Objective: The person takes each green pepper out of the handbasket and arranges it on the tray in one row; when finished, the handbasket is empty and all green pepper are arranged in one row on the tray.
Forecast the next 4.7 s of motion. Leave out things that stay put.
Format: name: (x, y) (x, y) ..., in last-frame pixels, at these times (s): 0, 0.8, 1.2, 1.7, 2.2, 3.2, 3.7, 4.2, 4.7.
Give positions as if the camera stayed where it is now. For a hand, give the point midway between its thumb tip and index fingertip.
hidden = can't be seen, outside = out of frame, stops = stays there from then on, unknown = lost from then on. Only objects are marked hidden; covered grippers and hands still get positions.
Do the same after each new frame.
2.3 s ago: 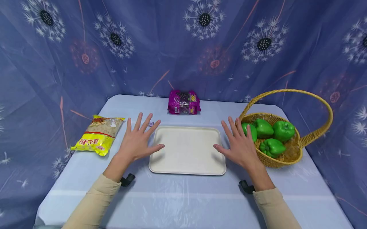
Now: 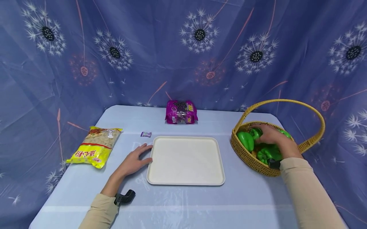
green bell pepper: (256, 134) (258, 133) (258, 130) (258, 126) (259, 127) (247, 129) (236, 127) (222, 129) (208, 133)
right hand: (255, 135) (257, 133) (260, 126) (264, 120) (264, 121) (252, 125) (240, 123) (224, 125) (210, 129)

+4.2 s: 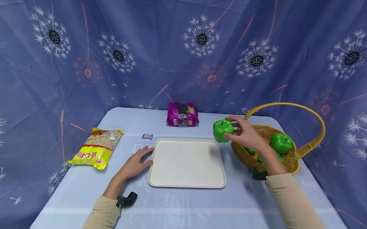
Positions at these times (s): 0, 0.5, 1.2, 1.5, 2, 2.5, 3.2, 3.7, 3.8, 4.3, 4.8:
green bell pepper: (223, 131) (210, 135) (193, 139) (188, 138) (176, 139) (167, 140) (161, 138) stops
right hand: (225, 127) (212, 131) (194, 135) (188, 135) (176, 136) (167, 137) (161, 136) (162, 134) (163, 133) (168, 136) (178, 140)

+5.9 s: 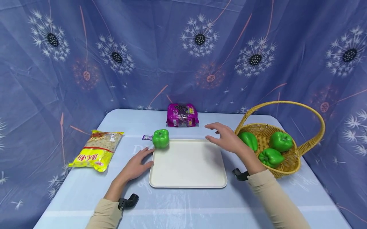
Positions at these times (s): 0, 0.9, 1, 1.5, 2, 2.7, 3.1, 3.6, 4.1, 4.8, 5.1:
right hand: (206, 133) (240, 129) (243, 128) (249, 126) (245, 131) (242, 134) (244, 135) stops

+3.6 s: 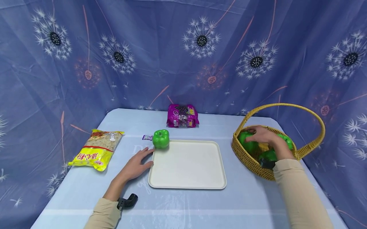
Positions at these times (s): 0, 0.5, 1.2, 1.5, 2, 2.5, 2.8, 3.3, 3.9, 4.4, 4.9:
green bell pepper: (248, 141) (247, 139) (248, 140) (248, 140) (249, 140) (249, 139) (249, 139) (250, 138) (249, 139) (241, 141) (229, 142)
right hand: (246, 136) (244, 136) (246, 136) (246, 136) (246, 137) (246, 136) (247, 135) (249, 133) (249, 135) (240, 138) (227, 140)

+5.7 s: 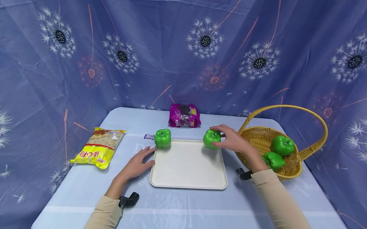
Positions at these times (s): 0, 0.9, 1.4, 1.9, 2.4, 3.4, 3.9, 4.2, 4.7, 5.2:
green bell pepper: (212, 139) (194, 139) (185, 139) (184, 139) (180, 139) stops
right hand: (211, 137) (193, 137) (185, 136) (183, 136) (180, 136) (183, 134) (195, 130) (206, 127) (226, 126) (249, 127)

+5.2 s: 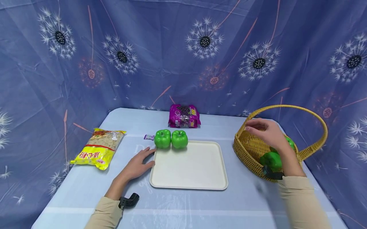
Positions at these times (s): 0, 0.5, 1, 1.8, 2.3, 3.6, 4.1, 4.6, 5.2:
green bell pepper: (288, 143) (288, 143) (288, 143) (281, 146) (280, 145) (276, 138) (271, 134) (264, 136) (256, 141)
right hand: (249, 127) (268, 124) (285, 125) (279, 139) (279, 139) (275, 131) (270, 128) (264, 131) (255, 137)

